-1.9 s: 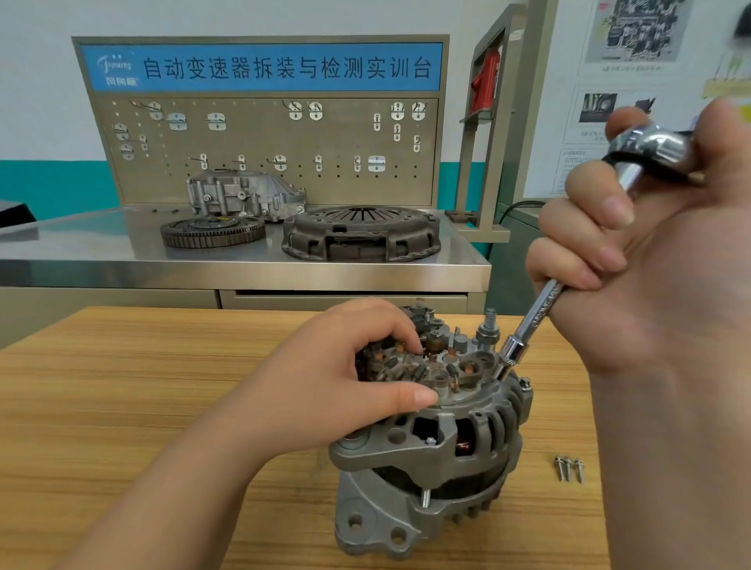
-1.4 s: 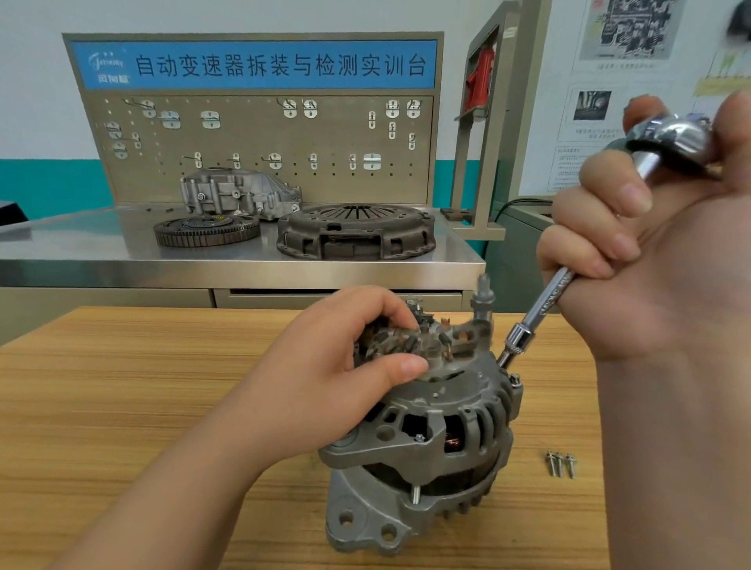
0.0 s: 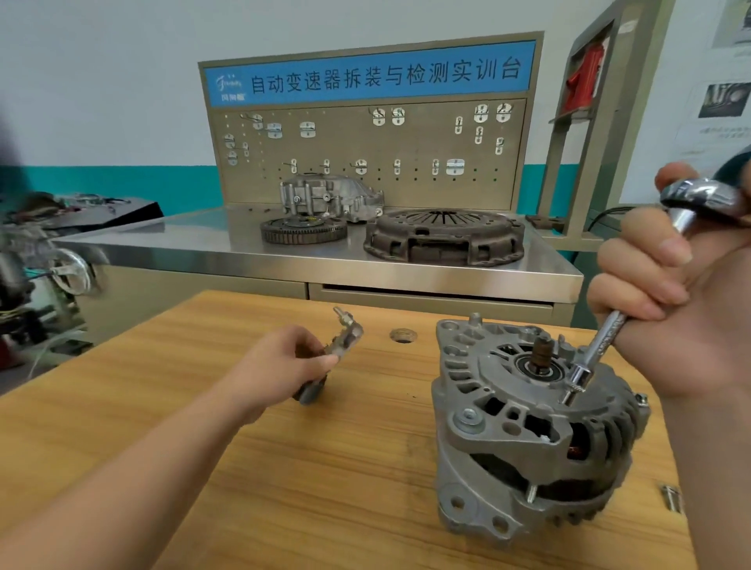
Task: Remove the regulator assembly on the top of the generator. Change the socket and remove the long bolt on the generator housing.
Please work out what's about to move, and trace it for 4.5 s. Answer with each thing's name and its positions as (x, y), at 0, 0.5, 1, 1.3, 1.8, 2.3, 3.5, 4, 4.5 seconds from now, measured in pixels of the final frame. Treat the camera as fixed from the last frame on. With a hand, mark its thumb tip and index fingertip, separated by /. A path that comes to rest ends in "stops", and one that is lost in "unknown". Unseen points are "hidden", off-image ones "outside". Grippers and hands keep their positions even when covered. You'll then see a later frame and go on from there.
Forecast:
red-handled ratchet wrench with extension bar: hidden hidden (711, 200) outside outside outside outside outside outside
short screwdriver bit socket: hidden hidden (537, 385) hidden hidden hidden hidden outside outside

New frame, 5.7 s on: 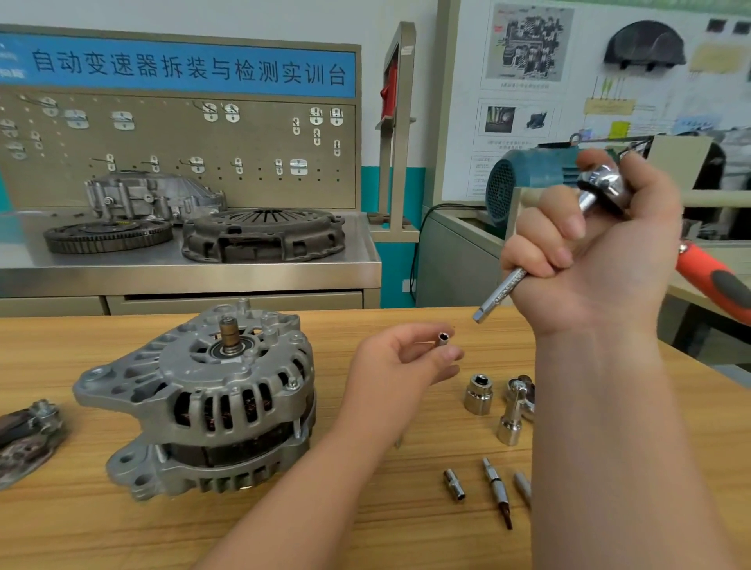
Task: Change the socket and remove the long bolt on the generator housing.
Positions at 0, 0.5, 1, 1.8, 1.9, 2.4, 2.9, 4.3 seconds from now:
red-handled ratchet wrench with extension bar: (603, 188) (566, 188) (570, 191) (622, 188) (609, 190) (598, 194) (617, 197) (373, 192)
long chrome socket: (442, 340) (450, 331) (442, 319) (427, 386) (441, 359) (439, 312) (435, 307) (258, 350)
left hand: (456, 348)/(462, 324) (465, 335)/(485, 331) (445, 320)/(460, 342) (431, 354)/(439, 367) (429, 335)/(438, 347) (435, 313)/(465, 316) (428, 305)/(461, 313) (204, 349)/(224, 345)
right hand: (608, 158)/(595, 172) (575, 158)/(548, 169) (573, 170)/(558, 177) (614, 165)/(610, 180) (604, 166)/(599, 181) (590, 173)/(584, 185) (609, 175)/(605, 188) (372, 154)/(346, 178)

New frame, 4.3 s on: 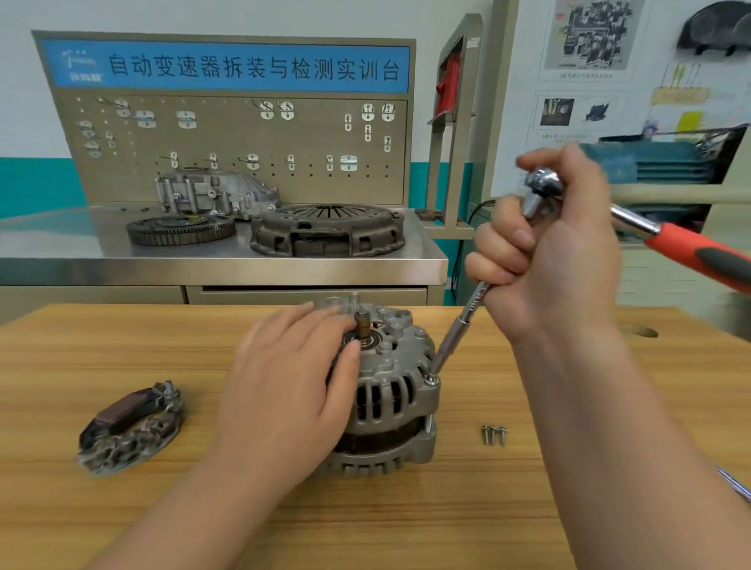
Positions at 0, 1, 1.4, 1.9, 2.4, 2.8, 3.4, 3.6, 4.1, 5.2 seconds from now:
red-handled ratchet wrench with extension bar: (552, 188) (458, 171) (437, 170) (420, 172) (375, 170) (368, 170) (356, 166) (357, 166) (373, 179) (362, 169)
gray metal generator: (370, 388) (365, 390) (358, 390) (355, 386) stops
long chrome socket: (449, 344) (427, 355) (401, 366) (379, 369) (357, 363) (345, 356) (341, 353) (345, 350) (354, 356) (352, 352)
left hand: (353, 341)/(353, 338) (340, 337)/(345, 342) (333, 328)/(352, 334) (428, 387)/(415, 347) (399, 365)/(411, 346) (389, 339)/(417, 375) (386, 338)/(403, 384) (394, 336)/(361, 378) (390, 343)/(401, 366) (382, 342)/(382, 372)
right hand: (546, 149)/(532, 175) (450, 137)/(431, 168) (426, 134)/(392, 170) (441, 105)/(368, 169) (354, 146)/(336, 170) (363, 134)/(346, 131) (350, 139)/(335, 93) (376, 124)/(339, 75) (336, 172)/(309, 159) (374, 142)/(345, 117)

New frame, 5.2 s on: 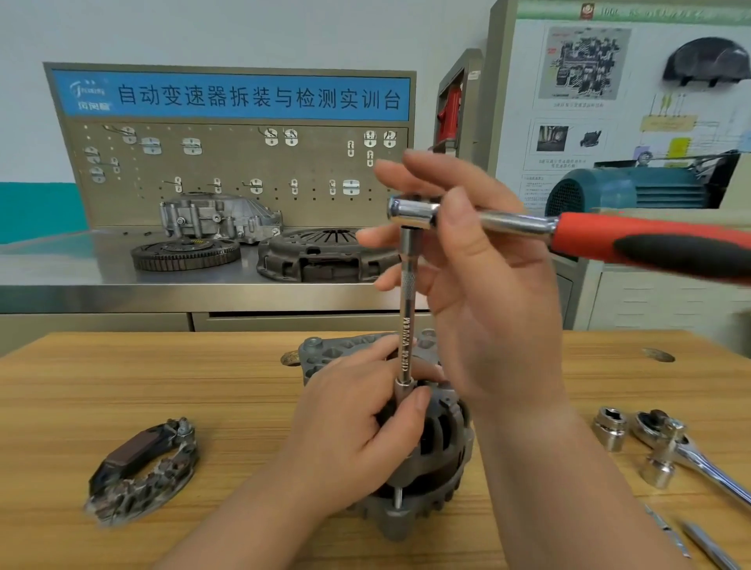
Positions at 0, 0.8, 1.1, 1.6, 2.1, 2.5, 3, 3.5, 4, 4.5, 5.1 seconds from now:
red-handled ratchet wrench with extension bar: (424, 213) (414, 211) (428, 209) (441, 211) (433, 211) (421, 211) (414, 211) (421, 210) stops
left hand: (424, 382)/(421, 411) (429, 371)/(433, 392) (424, 375)/(401, 417) (432, 381)/(405, 418) (438, 376)/(404, 418) (427, 385)/(453, 388) (431, 385)/(446, 396) (431, 377)/(406, 419) (430, 381)/(414, 419) (430, 382)/(402, 419) (435, 385)/(432, 418)
right hand: (436, 187)/(409, 163) (429, 182)/(393, 138) (459, 178)/(408, 139) (472, 180)/(379, 165) (463, 178)/(397, 135) (421, 182)/(394, 123) (378, 206)/(371, 146) (407, 182)/(368, 151) (472, 162)/(402, 111) (451, 175)/(382, 150) (462, 172)/(398, 140)

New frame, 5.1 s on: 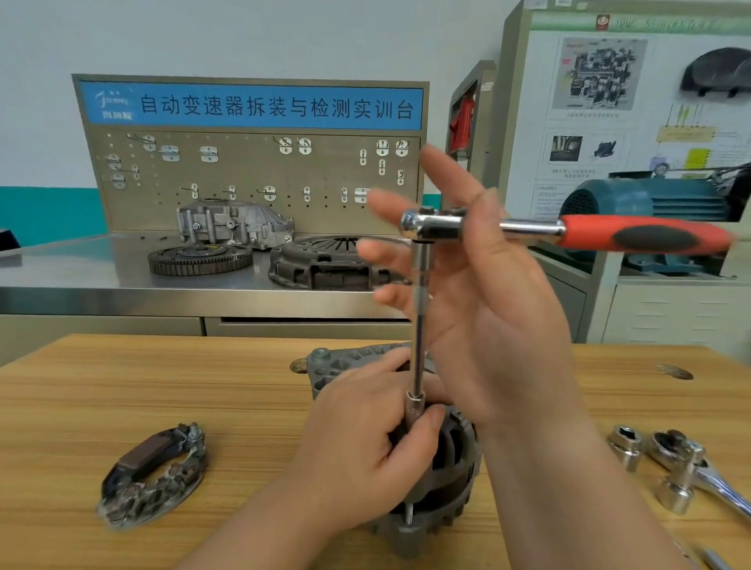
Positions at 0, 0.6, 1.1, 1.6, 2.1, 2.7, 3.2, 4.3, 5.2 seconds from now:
red-handled ratchet wrench with extension bar: (437, 224) (430, 227) (443, 223) (457, 223) (439, 222) (447, 222) (447, 222) (440, 217) (439, 218)
left hand: (445, 400)/(442, 434) (440, 393)/(430, 434) (441, 394)/(415, 432) (446, 395)/(419, 432) (452, 390)/(419, 428) (444, 392)/(417, 428) (449, 396)/(425, 425) (443, 396)/(412, 428) (439, 395)/(432, 436)
right hand: (475, 192)/(412, 160) (437, 195)/(408, 150) (487, 197)/(410, 170) (511, 186)/(412, 156) (477, 195)/(392, 166) (485, 192)/(398, 159) (493, 190)/(390, 170) (482, 197)/(388, 180) (471, 185)/(416, 152)

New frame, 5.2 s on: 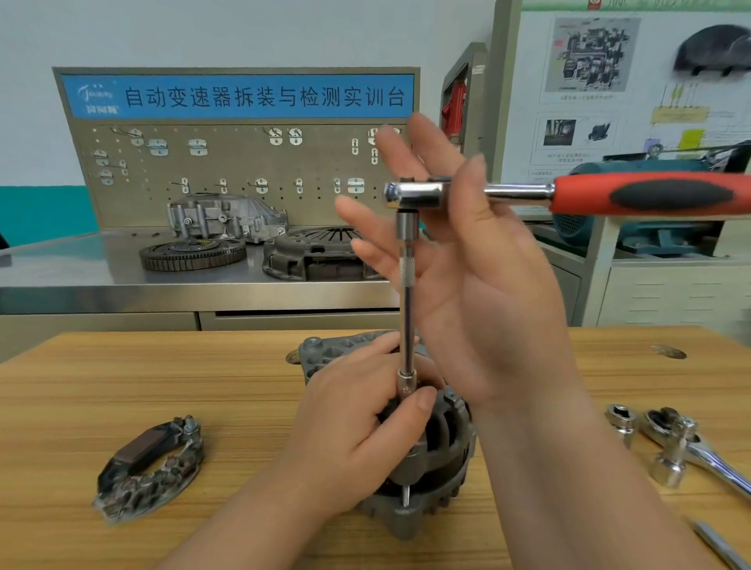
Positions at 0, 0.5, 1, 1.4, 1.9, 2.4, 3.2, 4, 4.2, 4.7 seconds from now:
left hand: (431, 377)/(423, 418) (430, 377)/(408, 417) (426, 374)/(404, 416) (427, 378)/(413, 416) (428, 377)/(414, 417) (432, 375)/(410, 417) (427, 373)/(410, 413) stops
right hand: (454, 158)/(399, 127) (427, 166)/(400, 117) (441, 162)/(401, 119) (423, 174)/(398, 117) (405, 166)/(391, 110) (414, 161)/(402, 101) (475, 157)/(382, 147) (427, 159)/(371, 138) (474, 161)/(389, 150) (472, 162)/(376, 154)

